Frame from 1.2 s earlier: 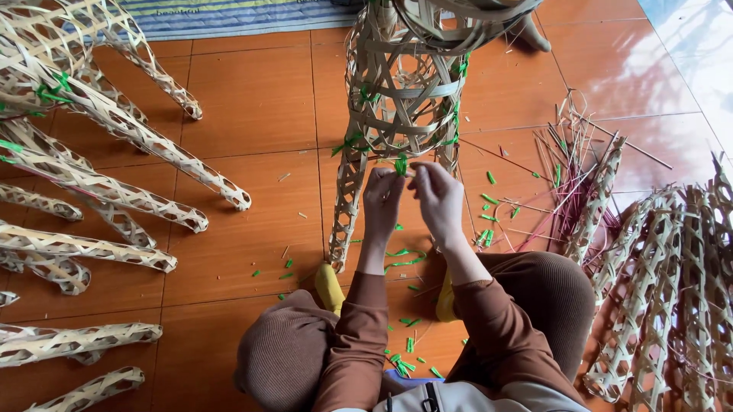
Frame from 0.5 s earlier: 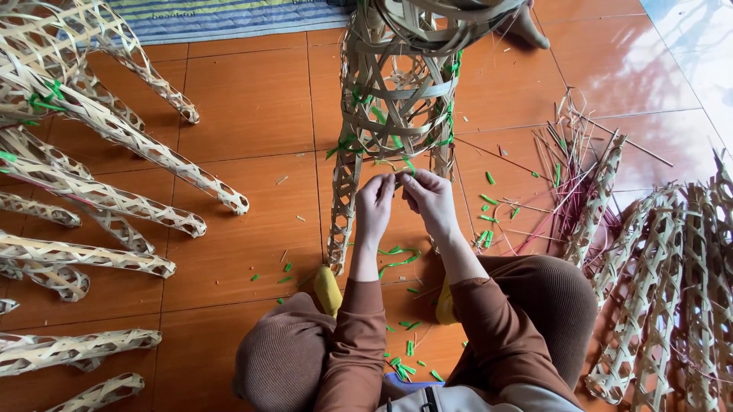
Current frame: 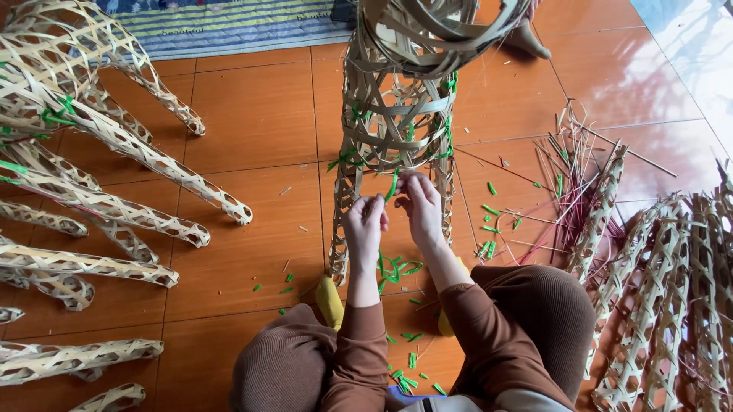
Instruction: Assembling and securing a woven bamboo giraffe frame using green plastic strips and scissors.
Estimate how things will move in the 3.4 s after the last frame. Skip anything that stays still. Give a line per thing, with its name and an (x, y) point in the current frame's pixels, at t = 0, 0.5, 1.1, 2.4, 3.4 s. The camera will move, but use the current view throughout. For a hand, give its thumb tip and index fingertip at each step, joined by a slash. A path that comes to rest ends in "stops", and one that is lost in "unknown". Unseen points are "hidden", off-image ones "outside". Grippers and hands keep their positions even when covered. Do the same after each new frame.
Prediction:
green plastic strip: (393, 187) (418, 178) (413, 181) (407, 221) (396, 175)
left hand: (380, 197)/(387, 208) (396, 190)/(399, 180) (407, 162)/(409, 155) (400, 175)/(403, 181) (396, 183)/(398, 178)
right hand: (413, 178)/(401, 174) (417, 189)/(423, 207) (420, 217)/(406, 198) (417, 177)/(415, 173) (392, 183)/(388, 186)

